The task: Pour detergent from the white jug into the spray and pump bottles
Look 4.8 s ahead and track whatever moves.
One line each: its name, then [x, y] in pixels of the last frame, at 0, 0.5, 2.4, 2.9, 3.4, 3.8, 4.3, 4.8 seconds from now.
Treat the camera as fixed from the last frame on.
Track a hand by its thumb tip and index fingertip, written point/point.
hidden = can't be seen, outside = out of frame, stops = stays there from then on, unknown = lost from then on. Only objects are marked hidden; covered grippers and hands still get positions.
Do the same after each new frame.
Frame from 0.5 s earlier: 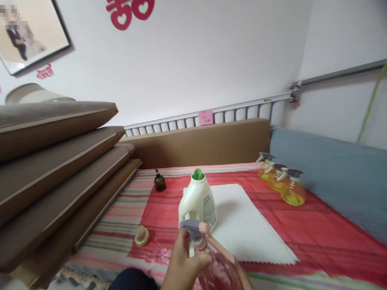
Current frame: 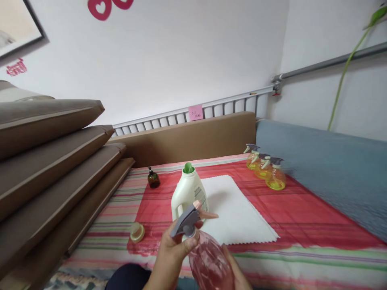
white detergent jug: [189, 193] [189, 193] [189, 203] [193, 204] [197, 205] [200, 206] stops
pink spray bottle: [210, 263] [212, 265] hidden hidden [273, 206] [264, 184] [255, 180] [250, 173]
grey and pink spray head: [186, 221] [185, 223] [161, 210] [166, 206] [171, 201] [175, 198] stops
left hand: [199, 238]/[198, 225] [199, 240]/[195, 227] [166, 205]/[168, 201] unknown

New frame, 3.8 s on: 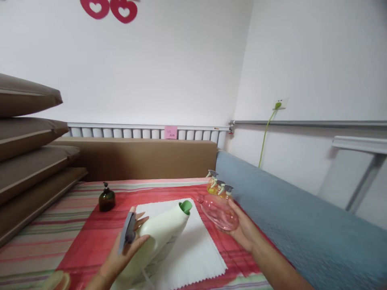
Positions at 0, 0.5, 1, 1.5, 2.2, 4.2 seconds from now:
white detergent jug: [156, 240] [155, 241] [155, 242] [155, 242] [152, 242] [145, 224]
pink spray bottle: [218, 213] [212, 208] [209, 201] [208, 197] [193, 191] hidden
grey and pink spray head: [128, 230] [129, 231] [130, 228] [130, 229] [128, 231] [80, 236]
left hand: [146, 232]/[136, 206] [145, 233]/[138, 208] [146, 233]/[139, 207] [145, 233]/[138, 207] [143, 234]/[135, 207] [104, 225]/[105, 211]
right hand: [228, 201]/[219, 201] [218, 194]/[215, 193] [213, 187]/[213, 184] [208, 186]/[210, 180] [192, 194]/[188, 175] unknown

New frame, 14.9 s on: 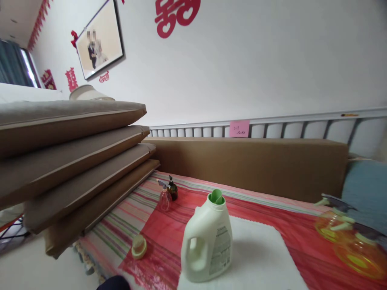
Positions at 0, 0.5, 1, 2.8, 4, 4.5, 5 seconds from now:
white detergent jug: [208, 240] [208, 240] [208, 240] [208, 240] [207, 244] [208, 237] [214, 258]
grey and pale green spray head: hidden hidden [157, 273] hidden [177, 239] [183, 236] [176, 240]

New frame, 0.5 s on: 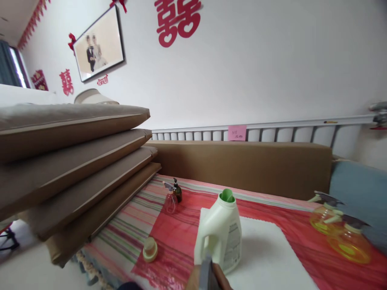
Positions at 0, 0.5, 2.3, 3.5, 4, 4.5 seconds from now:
white detergent jug: [220, 234] [220, 234] [220, 234] [221, 240] [222, 234] [229, 252]
grey and pale green spray head: hidden [195, 263] hidden [193, 237] [198, 235] [192, 239]

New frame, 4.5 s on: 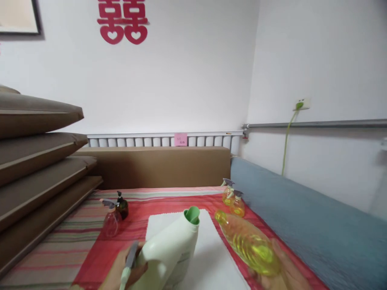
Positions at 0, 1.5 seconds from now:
white detergent jug: [168, 254] [169, 265]
yellow spray bottle: [249, 244] [225, 209]
left hand: [149, 260]/[151, 248] [152, 272]/[156, 258]
right hand: [265, 236]/[251, 230] [228, 193]/[226, 191]

